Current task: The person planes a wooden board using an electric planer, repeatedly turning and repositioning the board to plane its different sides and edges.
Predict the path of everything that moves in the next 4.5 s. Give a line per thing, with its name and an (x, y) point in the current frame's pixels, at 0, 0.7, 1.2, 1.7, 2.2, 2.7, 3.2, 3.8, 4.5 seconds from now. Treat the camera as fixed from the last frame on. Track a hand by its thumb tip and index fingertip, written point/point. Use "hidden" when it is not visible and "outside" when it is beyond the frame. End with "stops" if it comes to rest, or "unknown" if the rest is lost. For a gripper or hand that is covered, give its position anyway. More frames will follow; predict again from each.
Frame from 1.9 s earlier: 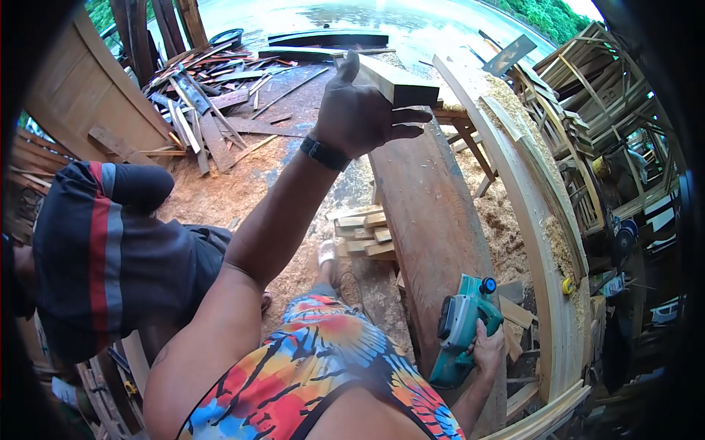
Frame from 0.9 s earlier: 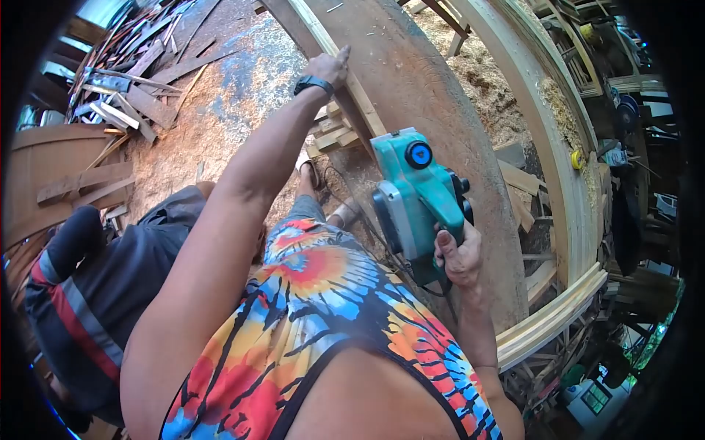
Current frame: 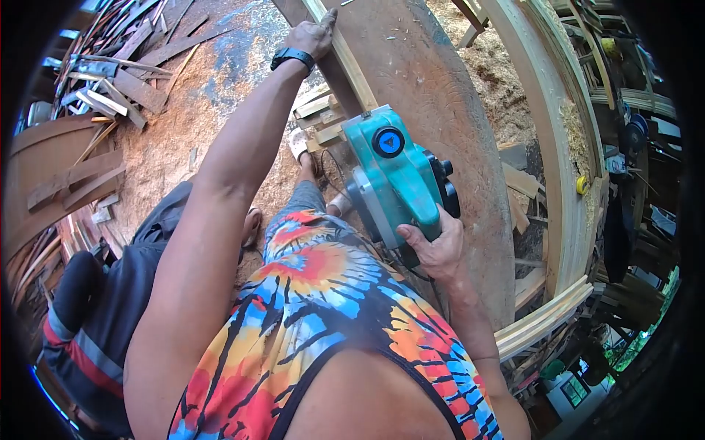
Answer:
long pale wooden board: (334, 40) outside outside outside outside outside outside outside (303, 24)
teal electric planer: (399, 181) (370, 111) (338, 56) (304, 4) outside outside outside outside (474, 238)
left hand: (337, 12)/(316, 35) (314, 94)/(311, 101) (366, 202)/(376, 200) (306, 102)/(301, 115) (294, 43)/(282, 52) (321, 1)/(291, 4) (325, 10)/(280, 11) (279, 65)/(281, 82) (373, 104)/(355, 85)
right hand: (399, 226)/(413, 215) (366, 140)/(381, 137) (325, 57)/(344, 61) outside outside outside unknown

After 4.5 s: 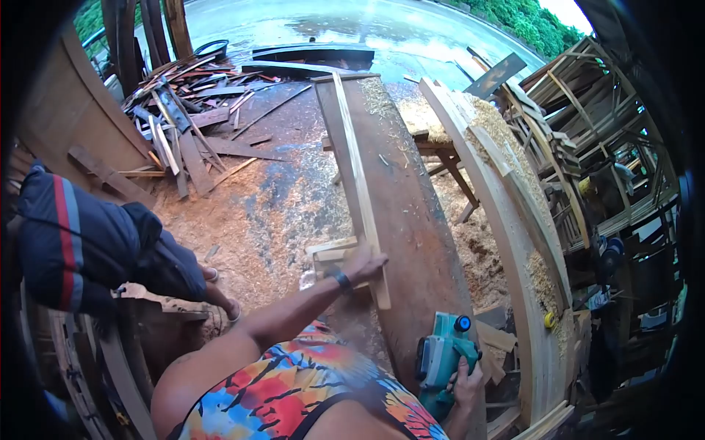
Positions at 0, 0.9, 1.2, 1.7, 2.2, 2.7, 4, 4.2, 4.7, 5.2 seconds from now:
long pale wooden board: (361, 189) (375, 127) (378, 128) (393, 131) (401, 133) (378, 219) (370, 208) (369, 206) (374, 228) (391, 210)
teal electric planer: (446, 357) (446, 366) (445, 365) (445, 365) (448, 365) (442, 364) (402, 293) (394, 280) (437, 362) (439, 379)
left hand: (387, 255)/(376, 241) (371, 140)/(383, 121) (370, 126)/(387, 121) (374, 120)/(391, 122) (380, 114)/(395, 119) (390, 212)/(377, 212) unknown

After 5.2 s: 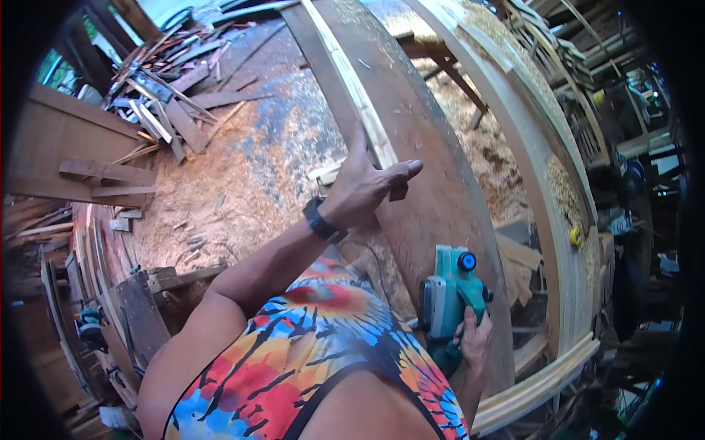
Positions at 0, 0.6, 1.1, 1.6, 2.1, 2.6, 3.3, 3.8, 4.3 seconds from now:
long pale wooden board: (358, 99) (357, 15) (358, 6) (348, 8) (335, 13) (346, 66) (362, 147) (361, 134) hidden
teal electric planer: (454, 301) (455, 303) (455, 304) (455, 303) (458, 305) (456, 303) (432, 273) (410, 241) hidden
left hand: (416, 167)/(371, 124) (410, 58)/(384, 22) (406, 38)/(394, 9) (389, 36)/(383, 12) (378, 41)/(352, 10) (375, 76)/(369, 63) (378, 127)/(352, 111) (352, 87)/(355, 77) unknown
right hand: (471, 306)/(465, 307) (469, 308)/(464, 308) (469, 308)/(465, 309) (469, 308)/(465, 308) (469, 308)/(464, 309) (472, 310)/(461, 311) (441, 309)/(439, 307) (413, 282)/(420, 277) unknown

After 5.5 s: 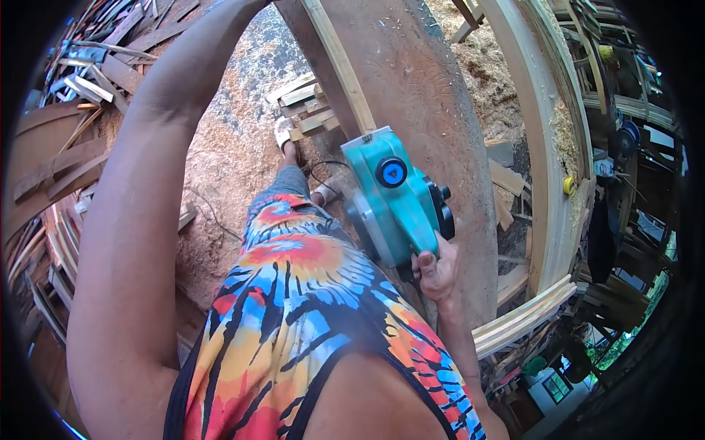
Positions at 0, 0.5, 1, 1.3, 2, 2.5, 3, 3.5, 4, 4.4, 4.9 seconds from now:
long pale wooden board: hidden hidden (327, 30) (326, 25) outside outside outside outside outside outside (305, 18)
teal electric planer: hidden hidden (378, 155) (371, 140) (341, 69) outside outside hidden hidden outside (410, 6)

